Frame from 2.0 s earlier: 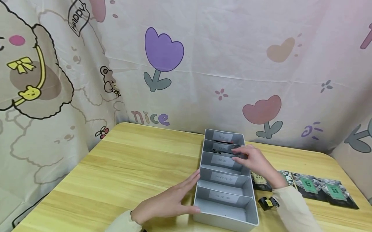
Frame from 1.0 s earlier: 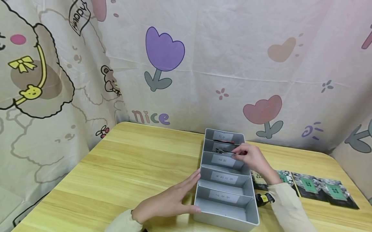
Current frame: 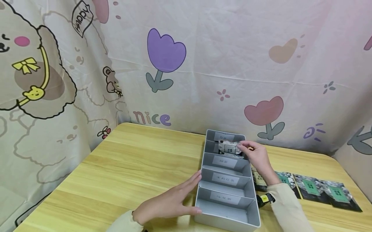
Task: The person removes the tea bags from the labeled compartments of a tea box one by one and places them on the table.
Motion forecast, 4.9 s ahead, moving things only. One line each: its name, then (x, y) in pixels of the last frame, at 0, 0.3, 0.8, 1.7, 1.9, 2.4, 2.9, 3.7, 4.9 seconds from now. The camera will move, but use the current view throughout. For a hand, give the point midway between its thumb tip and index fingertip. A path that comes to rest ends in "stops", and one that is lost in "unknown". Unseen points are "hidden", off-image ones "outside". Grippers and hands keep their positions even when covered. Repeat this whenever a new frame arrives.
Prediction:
white and black tea bag: (231, 148) (232, 143) (232, 142) (266, 175) (275, 182) (273, 201) (268, 211) stops
right hand: (236, 146) (241, 140) (241, 138) (275, 168) (283, 176) (277, 191) (270, 202) (273, 194) (236, 161)

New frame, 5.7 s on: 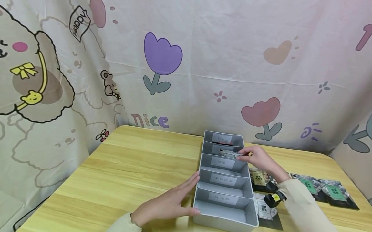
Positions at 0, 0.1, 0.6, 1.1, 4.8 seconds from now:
white and black tea bag: (229, 154) (229, 153) (229, 148) (230, 154) (286, 216)
right hand: (234, 159) (234, 157) (237, 149) (236, 154) (292, 184)

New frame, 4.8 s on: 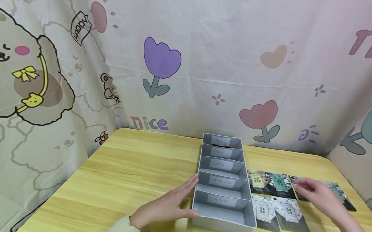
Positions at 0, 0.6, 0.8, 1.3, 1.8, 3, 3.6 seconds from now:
red and black tea bag: (221, 146) (221, 146) (221, 146) (222, 146) (222, 143) (223, 141) (229, 133)
right hand: (290, 185) (231, 145) (227, 148) (227, 151) (227, 149) (229, 142) (237, 132)

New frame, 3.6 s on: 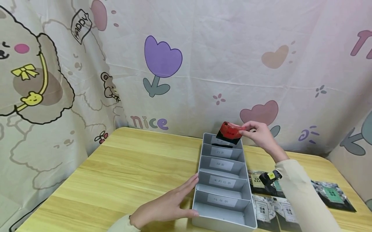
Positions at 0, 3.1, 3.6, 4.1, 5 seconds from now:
red and black tea bag: (230, 133) hidden hidden (324, 217) (324, 217)

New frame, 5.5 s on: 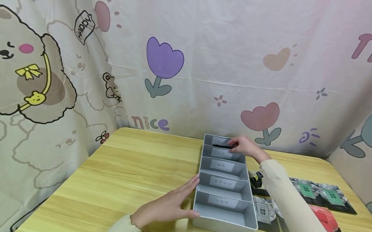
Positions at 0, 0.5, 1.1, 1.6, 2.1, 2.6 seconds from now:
red and black tea bag: (223, 146) (223, 145) (224, 143) (227, 135) (227, 139) (250, 157)
right hand: (225, 150) (228, 154) (228, 149) (233, 138) (235, 140) (258, 155)

